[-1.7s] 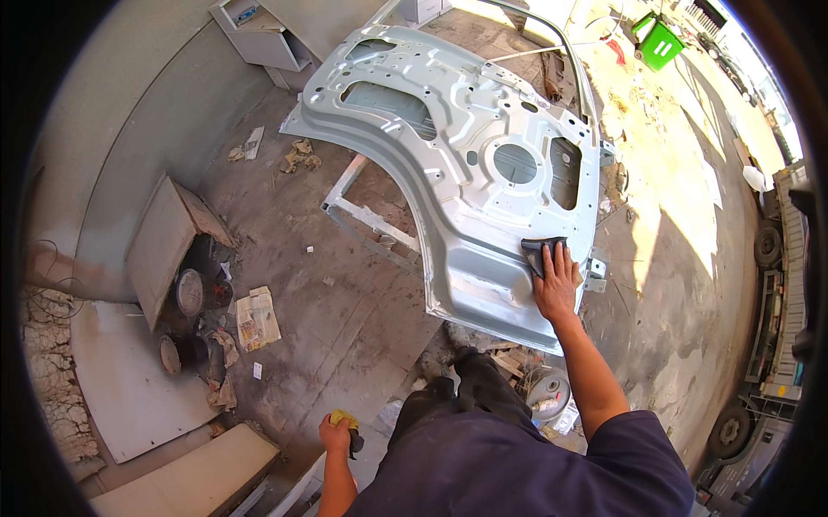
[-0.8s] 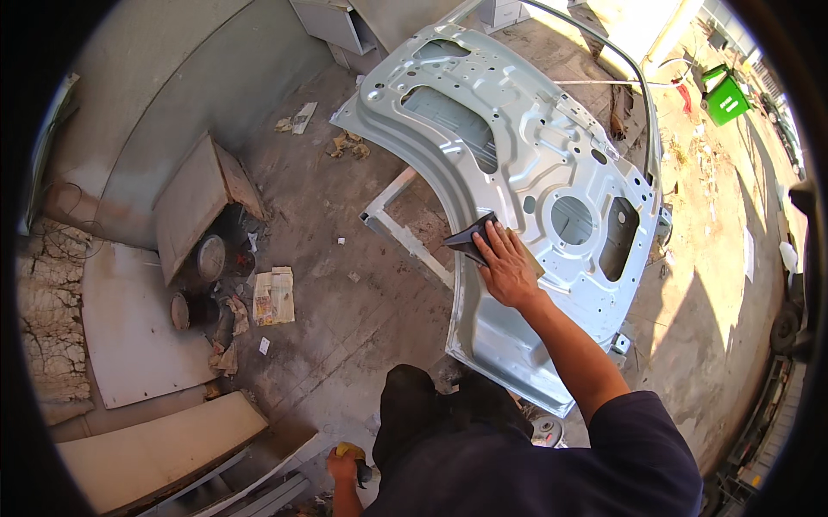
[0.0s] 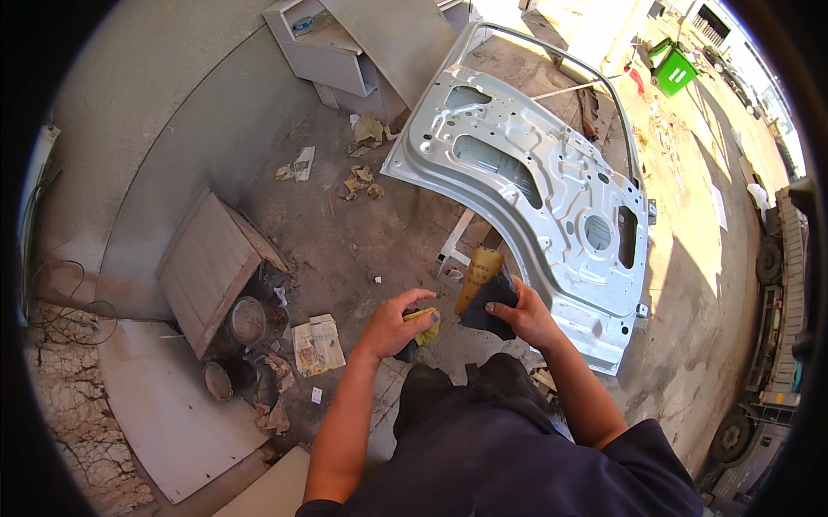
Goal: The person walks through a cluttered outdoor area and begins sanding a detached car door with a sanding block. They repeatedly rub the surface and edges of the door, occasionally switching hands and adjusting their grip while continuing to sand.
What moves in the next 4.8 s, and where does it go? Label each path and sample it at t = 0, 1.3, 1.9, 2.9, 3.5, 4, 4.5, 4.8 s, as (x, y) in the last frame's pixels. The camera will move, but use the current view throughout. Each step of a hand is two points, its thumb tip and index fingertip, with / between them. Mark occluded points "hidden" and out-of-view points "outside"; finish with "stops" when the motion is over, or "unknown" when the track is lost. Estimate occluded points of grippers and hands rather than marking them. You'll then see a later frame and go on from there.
black and tan sandpaper pad: (486, 297) (559, 287) (494, 205) (565, 319) (534, 272) (444, 182) (459, 187) (506, 216)
yellow and black bundle of rag and sandpaper: (418, 330) (451, 233) (417, 151) (401, 165) (388, 146) (386, 97) (372, 100) (373, 101)
left hand: (435, 317)/(430, 299) (474, 225)/(477, 225) (442, 138)/(441, 153) (426, 155)/(424, 170) (413, 135)/(411, 150) (411, 92)/(408, 106) (397, 97)/(392, 109) (399, 97)/(393, 111)
right hand: (486, 305)/(486, 290) (548, 291)/(569, 286) (475, 207)/(503, 196) (553, 302)/(566, 318) (536, 254)/(536, 281) (439, 167)/(449, 190) (453, 170)/(463, 194) (503, 195)/(509, 223)

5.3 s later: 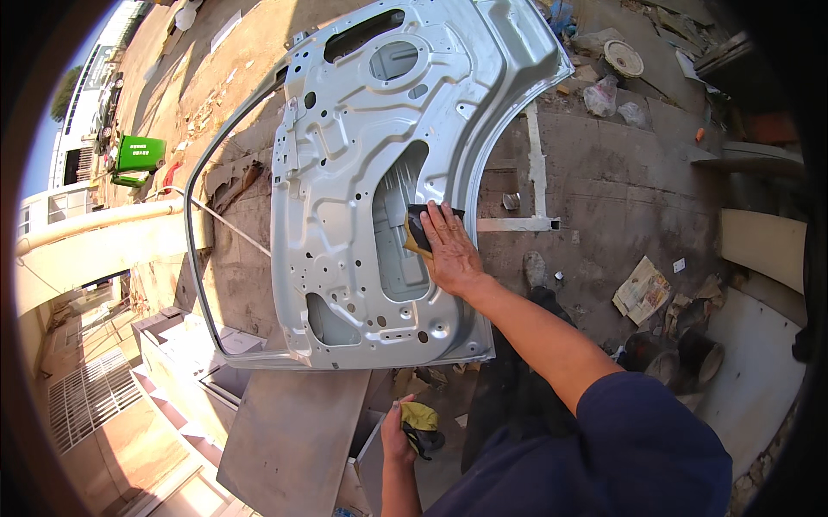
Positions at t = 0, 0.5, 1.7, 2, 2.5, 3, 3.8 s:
black and tan sandpaper pad: (427, 229) (430, 221) (470, 321) (380, 346) (364, 347) (431, 333) (322, 348)
yellow and black bundle of rag and sandpaper: (420, 427) (425, 431) (497, 453) (506, 451) (518, 457) (522, 461) (484, 474)
left hand: (395, 404)/(414, 397) (398, 409)/(415, 401) (465, 451)/(477, 438) (475, 452)/(484, 437) (491, 461)/(497, 447) (497, 468)/(503, 453) (460, 478)/(469, 464)
right hand: (424, 253)/(423, 212) (428, 246)/(420, 209) (491, 326)/(456, 326) (399, 355)/(367, 349) (383, 353)/(353, 350) (450, 339)/(417, 334) (337, 350)/(311, 349)

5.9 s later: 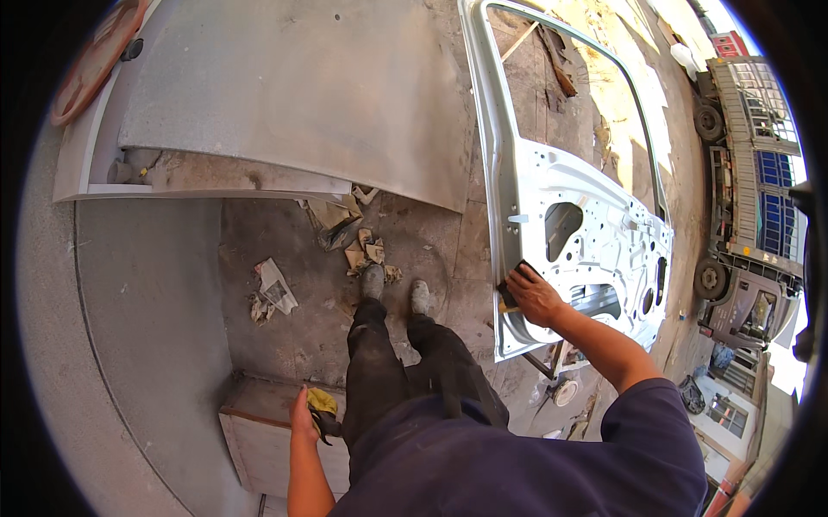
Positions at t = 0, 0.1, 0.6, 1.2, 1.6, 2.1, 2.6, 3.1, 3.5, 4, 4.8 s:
black and tan sandpaper pad: (515, 287) (505, 213) (504, 298) (499, 241) (506, 345) (503, 326) (500, 342) (499, 343) (532, 347) (537, 332) (517, 332)
yellow and black bundle of rag and sandpaper: (323, 411) (324, 413) (367, 434) (372, 455) (373, 461) (395, 468) (397, 468) (466, 398) (540, 353) (529, 300) (522, 275)
left hand: (299, 385)/(313, 387) (300, 389)/(315, 390) (340, 418)/(353, 414) (346, 442)/(358, 436) (347, 449)/(358, 443) (370, 459)/(381, 453) (374, 457)/(384, 450) (471, 388)/(470, 376) (543, 356)/(539, 348) (527, 306)/(536, 293) (524, 278)/(550, 267)
right hand: (517, 296)/(508, 277) (513, 227)/(503, 206) (509, 311)/(498, 287) (504, 258)/(495, 235) (510, 358)/(499, 338) (508, 338)/(496, 319) (505, 354)/(495, 334) (502, 356)/(496, 337) (520, 356)/(536, 341) (533, 328)/(534, 327) (521, 324)/(524, 328)

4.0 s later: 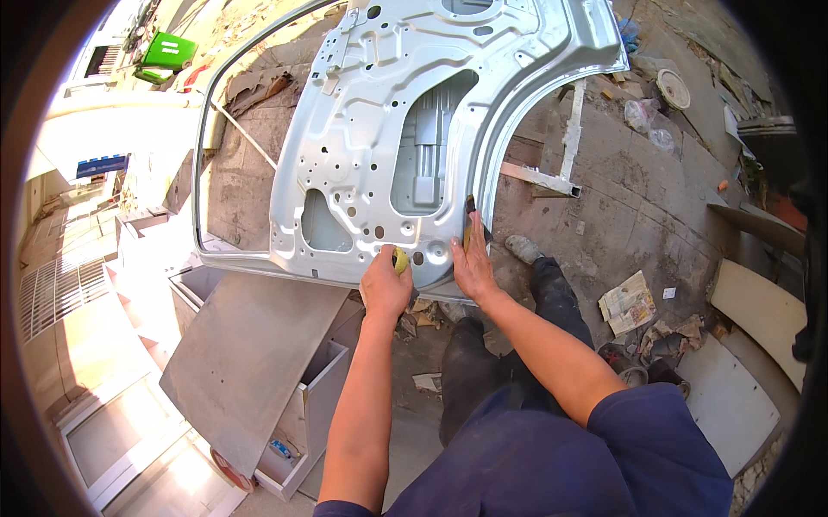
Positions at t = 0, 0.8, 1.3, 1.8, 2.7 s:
black and tan sandpaper pad: (472, 224) (445, 273) (467, 241) (470, 210) (531, 87)
yellow and black bundle of rag and sandpaper: (400, 264) (377, 263) (379, 261) (384, 261) (387, 270)
left hand: (406, 268)/(394, 252) (383, 258)/(378, 216) (387, 257)/(383, 214) (388, 259)/(383, 217) (389, 277)/(380, 229)
right hand: (452, 245)/(471, 220) (427, 277)/(451, 255) (447, 256)/(469, 231) (460, 230)/(477, 204) (505, 84)/(528, 86)

